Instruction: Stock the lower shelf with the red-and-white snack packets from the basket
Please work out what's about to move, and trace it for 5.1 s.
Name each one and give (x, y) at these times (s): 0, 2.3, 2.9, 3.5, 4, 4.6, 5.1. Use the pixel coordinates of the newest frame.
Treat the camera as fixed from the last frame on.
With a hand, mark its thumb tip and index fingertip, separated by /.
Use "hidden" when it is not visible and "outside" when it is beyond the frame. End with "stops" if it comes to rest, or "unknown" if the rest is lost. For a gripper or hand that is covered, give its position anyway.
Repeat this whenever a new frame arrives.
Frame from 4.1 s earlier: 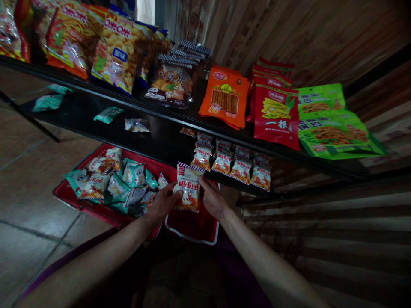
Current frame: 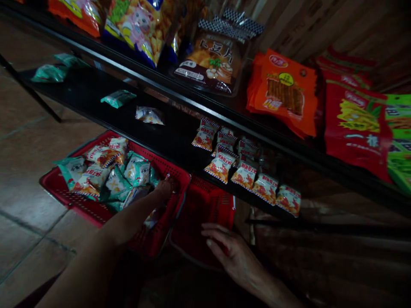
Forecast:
red-and-white snack packet: hidden (153, 232) (139, 196) (154, 185) (155, 188) (157, 168) (130, 168)
left hand: (170, 187)/(175, 188) (137, 219)/(152, 213) (125, 173)/(123, 177) (141, 173)/(137, 173) (130, 187)/(133, 184) (128, 161)/(129, 162) (122, 144)/(116, 145)
right hand: (208, 237)/(199, 234) (190, 247)/(181, 235) (168, 199)/(174, 184) (183, 173)/(183, 178) (184, 171)/(185, 175) (179, 171)/(181, 180) (139, 189)/(145, 195)

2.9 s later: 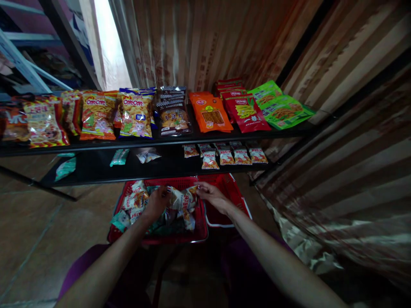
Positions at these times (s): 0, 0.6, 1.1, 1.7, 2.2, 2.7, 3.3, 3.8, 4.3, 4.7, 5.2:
red-and-white snack packet: (183, 199) (185, 192) (186, 194) (180, 184) (167, 192) (167, 191) (165, 189) stops
left hand: (169, 195)/(170, 197) (176, 190)/(173, 192) (176, 199)/(174, 199) (166, 189)/(164, 191) (154, 184)/(152, 186) (154, 181)/(152, 182) (154, 181)/(152, 182) (154, 178)/(155, 181) (154, 179)/(153, 182) (155, 180)/(154, 181) (160, 182)/(159, 184)
right hand: (196, 190)/(194, 185) (194, 178)/(195, 181) (194, 177)/(195, 179) (191, 179)/(195, 183) (180, 198)/(183, 202) (178, 199)/(180, 201) (176, 199)/(181, 200) (178, 197)/(184, 199) stops

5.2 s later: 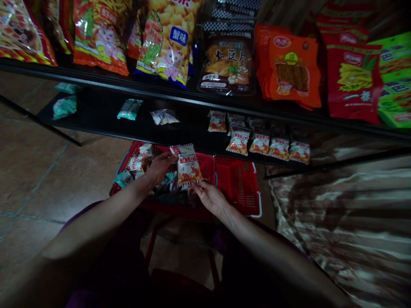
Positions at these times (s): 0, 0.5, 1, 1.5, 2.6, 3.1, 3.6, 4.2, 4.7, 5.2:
red-and-white snack packet: (187, 164) (189, 165) (190, 165) (189, 168) (194, 173) (203, 171) (201, 172) (201, 167) (209, 166) (202, 161)
left hand: (179, 156)/(177, 157) (179, 156)/(178, 159) (179, 153)/(174, 157) (176, 158)/(175, 159) (190, 172)/(190, 167) (194, 176)/(194, 176) (193, 183)/(191, 180) (191, 181)/(190, 175) (194, 174)/(189, 162) (205, 178)/(198, 162)
right hand: (197, 180)/(202, 179) (190, 183)/(192, 181) (193, 182)/(195, 179) (193, 182)/(194, 180) (217, 160)/(213, 162) (220, 160)/(224, 163) (221, 160)/(225, 163) (223, 156)/(223, 160) (212, 163)/(212, 163) (210, 165)/(206, 160)

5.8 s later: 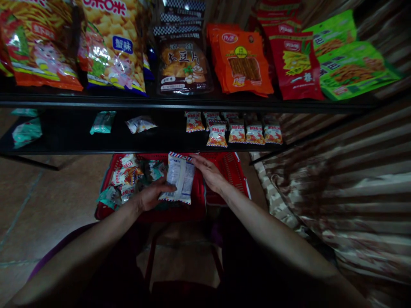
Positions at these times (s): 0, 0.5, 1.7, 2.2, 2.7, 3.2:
red-and-white snack packet: (179, 178) (189, 179) (189, 179) (171, 166) (165, 163) (166, 164)
left hand: (178, 190)/(182, 179) (181, 190)/(182, 183) (178, 177)/(182, 181) (169, 163)/(173, 160) (153, 152)/(159, 150) (152, 152)/(152, 153)
right hand: (192, 160)/(190, 156) (197, 159)/(198, 159) (193, 159)/(194, 159) (193, 156)/(190, 160) (186, 172)/(187, 169) (191, 169)/(191, 166)

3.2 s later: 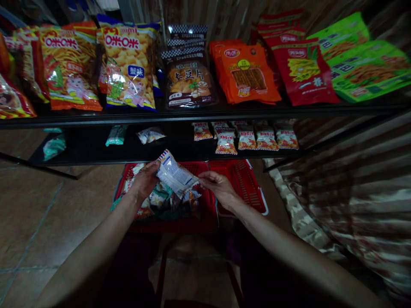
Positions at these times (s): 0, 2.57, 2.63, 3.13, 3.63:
red-and-white snack packet: (175, 175) (180, 192) (181, 191) (201, 176) (196, 178)
right hand: (200, 179)/(200, 176) (190, 203)/(182, 187) (191, 202)/(184, 185) (208, 182)/(209, 177) (204, 185)/(205, 181)

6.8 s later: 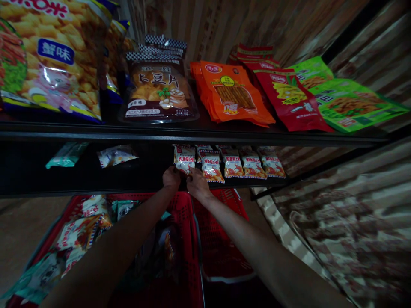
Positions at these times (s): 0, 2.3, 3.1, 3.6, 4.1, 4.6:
left hand: (178, 172)/(180, 171) (176, 149)/(178, 147) (169, 175)/(169, 169) (176, 181)/(178, 173) stops
right hand: (190, 178)/(188, 169) (189, 152)/(186, 156) (213, 170)/(211, 163) unknown

